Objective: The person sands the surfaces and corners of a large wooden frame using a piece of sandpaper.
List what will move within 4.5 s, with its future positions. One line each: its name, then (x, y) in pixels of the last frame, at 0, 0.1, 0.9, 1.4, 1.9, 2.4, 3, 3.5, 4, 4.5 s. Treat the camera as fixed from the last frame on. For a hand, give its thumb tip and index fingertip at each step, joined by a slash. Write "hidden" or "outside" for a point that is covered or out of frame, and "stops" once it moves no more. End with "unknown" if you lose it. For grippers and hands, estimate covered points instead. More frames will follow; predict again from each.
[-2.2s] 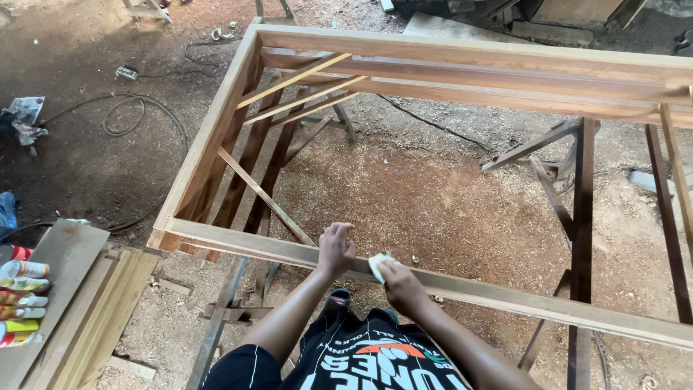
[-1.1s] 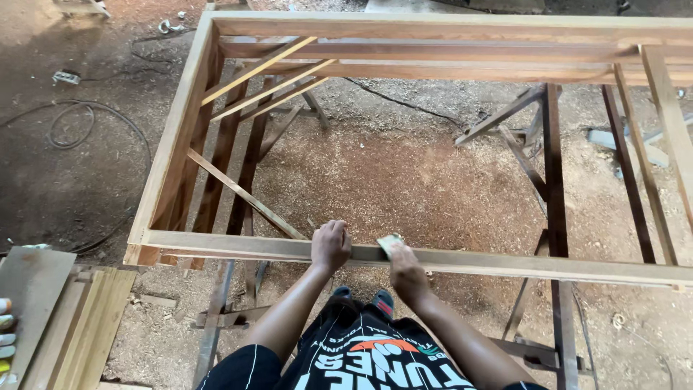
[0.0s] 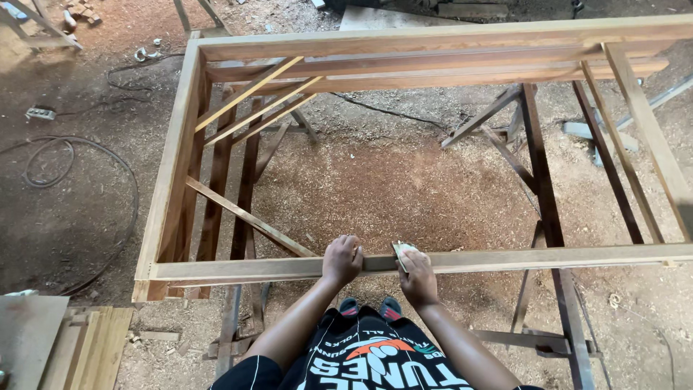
folded sandpaper sheet, brown with pale green backing: (402, 253) (402, 253) (405, 249) (406, 253) (424, 256) (466, 251) (486, 247) (508, 248) (521, 247) (541, 250)
left hand: (360, 248)/(356, 244) (360, 248)/(357, 243) (360, 249)/(358, 247) (361, 249)/(358, 243) (358, 246)/(353, 247) (363, 244)/(365, 241) (392, 243)/(388, 238) (395, 245)/(391, 237) (395, 245)/(392, 246) (399, 244)/(394, 243)
right hand: (397, 263)/(400, 255) (398, 263)/(401, 254) (399, 267)/(402, 254) (405, 269)/(406, 256) (430, 268)/(426, 273) (469, 269)/(464, 263) (491, 260)/(484, 252) (512, 266)/(509, 259) (522, 264)/(517, 257) (544, 265)/(532, 256)

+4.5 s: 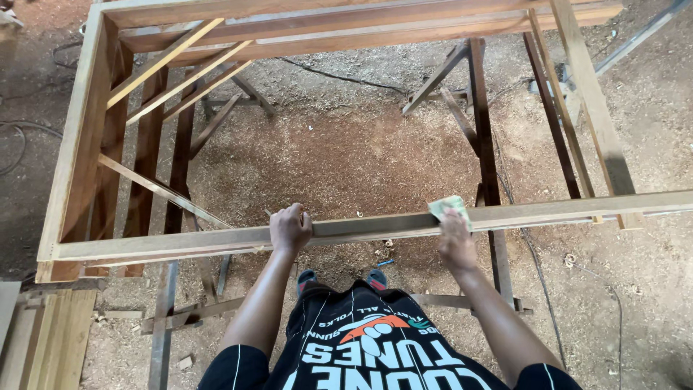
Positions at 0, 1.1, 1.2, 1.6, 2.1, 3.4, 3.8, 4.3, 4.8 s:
folded sandpaper sheet, brown with pale green backing: (448, 210) (451, 209) (421, 212) (467, 209) (469, 211) (450, 205) (460, 207) (460, 207) (469, 204)
right hand: (450, 226)/(441, 217) (445, 221)/(445, 223) (418, 226)/(417, 225) (464, 220)/(459, 212) (460, 219)/(460, 211) (461, 208)/(457, 211) (473, 206)/(462, 203) (479, 206)/(467, 205) (485, 205)/(477, 210)

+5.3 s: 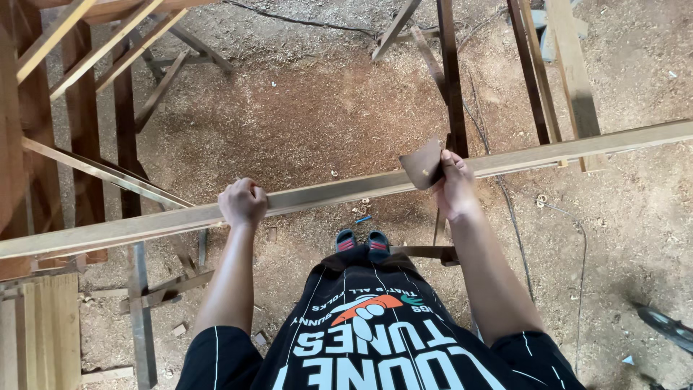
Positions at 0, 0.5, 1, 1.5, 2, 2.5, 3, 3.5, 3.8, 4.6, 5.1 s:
folded sandpaper sheet, brown with pale green backing: (422, 165) (428, 149) (391, 160) (395, 170) (406, 172) (404, 159) (424, 168) (425, 171) (491, 159) (473, 164) (489, 161)
left hand: (255, 189)/(257, 192) (257, 187)/(256, 192) (258, 189)/(257, 192) (255, 189)/(256, 191) (255, 189)/(255, 190) (255, 189)/(254, 190) (321, 180)/(321, 172) (380, 171)/(375, 160) (375, 165)/(369, 162) (377, 166)/(367, 166) (374, 167)/(368, 171)
right hand: (449, 149)/(439, 156) (437, 155)/(429, 160) (413, 159)/(398, 165) (434, 153)/(416, 155) (442, 166)/(423, 170) (426, 158)/(415, 166) (426, 185)/(416, 176) (426, 184)/(416, 177) (486, 170)/(479, 158) (480, 173)/(469, 177) (488, 185)/(480, 173)

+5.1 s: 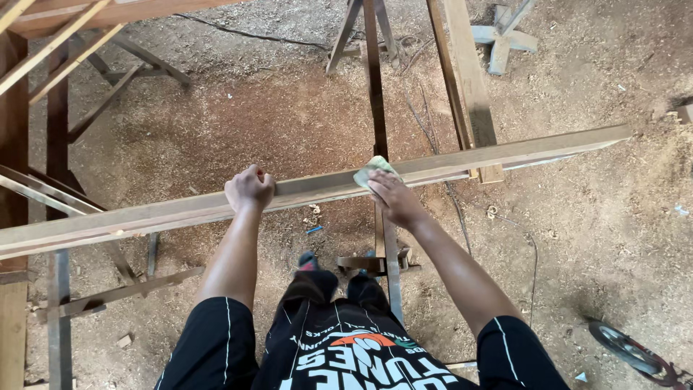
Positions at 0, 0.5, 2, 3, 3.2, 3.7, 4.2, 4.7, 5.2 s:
folded sandpaper sheet, brown with pale green backing: (375, 172) (403, 161) (401, 163) (446, 157) (450, 158) (441, 156) (453, 151) (452, 157) (448, 163)
left hand: (266, 177)/(262, 181) (265, 175)/(261, 181) (268, 177)/(265, 183) (385, 158)/(381, 159) (386, 158)/(382, 167) stops
right hand: (373, 195)/(368, 184) (389, 175)/(394, 162) (398, 177)/(392, 172) (437, 163)/(432, 158) (441, 163)/(435, 158) (435, 165)/(429, 161) (453, 165)/(451, 160) (456, 169)/(450, 162) (455, 182)/(445, 168)

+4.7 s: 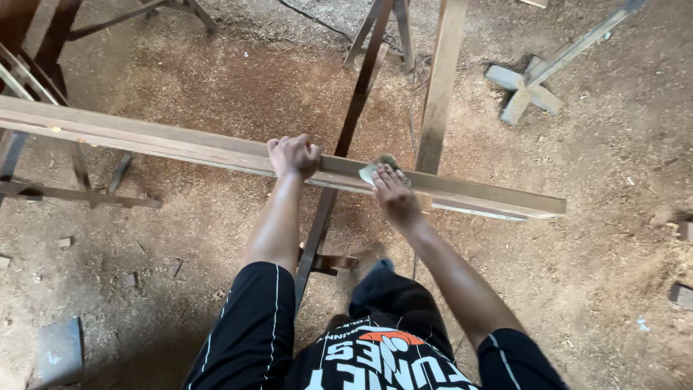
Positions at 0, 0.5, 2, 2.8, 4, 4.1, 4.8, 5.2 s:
folded sandpaper sheet, brown with pale green backing: (380, 171) (370, 174) (391, 174) (448, 188) (476, 197) (455, 186) (461, 189) (468, 185)
left hand: (311, 147)/(307, 154) (311, 150)/(307, 156) (312, 149)/(309, 152) (385, 156)/(382, 147) (409, 155)/(399, 153) (416, 151)/(405, 155) (443, 156)/(438, 153) (444, 161)/(437, 161)
right hand: (380, 184)/(378, 175) (369, 195)/(365, 178) (393, 195)/(388, 182) (443, 205)/(432, 192) (471, 212)/(464, 202) (453, 203)/(446, 192) (458, 208)/(450, 196) (466, 206)/(458, 192)

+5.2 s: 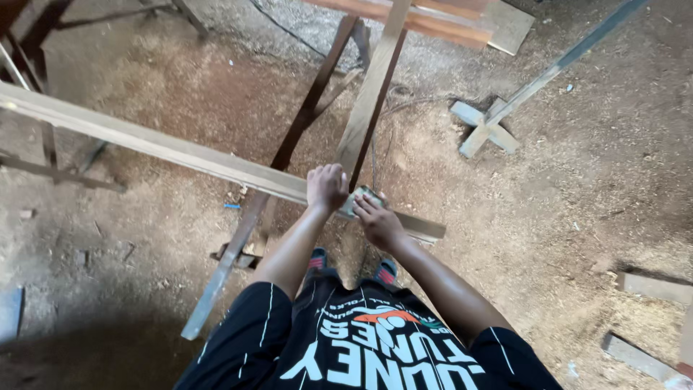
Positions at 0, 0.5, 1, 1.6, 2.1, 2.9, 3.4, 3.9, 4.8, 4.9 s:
folded sandpaper sheet, brown with pale green backing: (366, 199) (367, 202) (378, 207) (372, 205) (390, 209) (381, 210) (383, 208) (390, 211) (416, 225) (399, 217)
left hand: (346, 174)/(341, 173) (344, 175)/(340, 176) (343, 176)/(340, 178) (343, 175)/(340, 179) (342, 178)/(339, 180) (344, 178)/(339, 175) (344, 196)/(314, 181) (346, 197)/(312, 187) stops
right hand: (361, 218)/(357, 204) (369, 221)/(361, 209) (376, 226)/(369, 215) (369, 222)/(363, 209) (386, 227)/(379, 215) (379, 230)/(374, 219) (388, 225)/(378, 213) (395, 227)/(384, 217) (422, 234)/(410, 223) (405, 228)/(396, 218)

